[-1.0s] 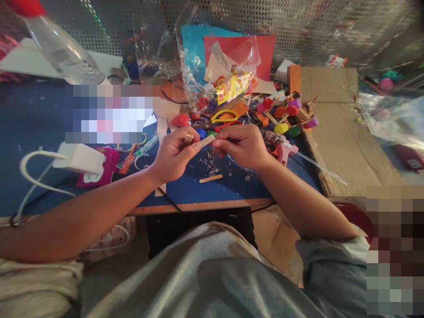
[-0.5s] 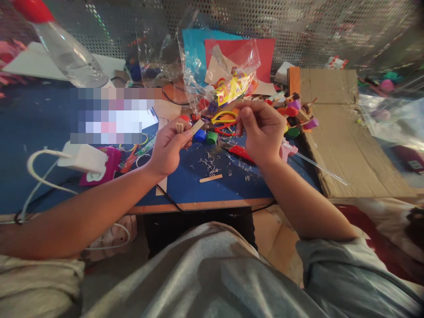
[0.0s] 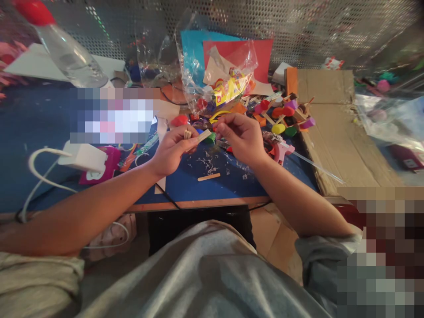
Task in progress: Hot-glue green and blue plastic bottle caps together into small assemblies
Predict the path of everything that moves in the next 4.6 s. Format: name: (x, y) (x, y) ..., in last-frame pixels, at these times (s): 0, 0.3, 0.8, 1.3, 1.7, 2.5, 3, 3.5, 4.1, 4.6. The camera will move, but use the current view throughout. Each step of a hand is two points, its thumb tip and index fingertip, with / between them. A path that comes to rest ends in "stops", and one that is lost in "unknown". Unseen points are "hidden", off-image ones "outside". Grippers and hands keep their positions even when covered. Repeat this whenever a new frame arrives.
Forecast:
pink hot glue gun: (280, 148) (280, 148) (280, 148) (301, 154) hidden (227, 116) (236, 120) (238, 121) (237, 113) (231, 116)
wooden craft stick: (203, 136) (198, 128) (203, 126) (201, 126) (197, 130) (213, 148) (214, 142) (212, 142) (218, 143) (213, 141)
small bundle of wooden sticks: (187, 134) (182, 128) (181, 130) (186, 131) (190, 132) (205, 147) (195, 129) (202, 137) (203, 147) (195, 146)
left hand: (204, 140)/(192, 147) (201, 133)/(183, 141) (203, 130)/(193, 136) (204, 133)/(191, 140) (204, 134)/(193, 141) (216, 149)/(208, 159) (203, 127)/(202, 137) (209, 138)/(197, 137) (208, 137)/(207, 148) (209, 146)/(206, 148)
right hand: (215, 124)/(213, 129) (239, 102)/(229, 121) (280, 139)/(292, 148) (290, 152)/(308, 154) (308, 160)/(306, 144) (208, 153)/(221, 139) (207, 148)/(223, 145) (208, 145)/(224, 143) (218, 134)/(230, 132) (213, 139)/(224, 135)

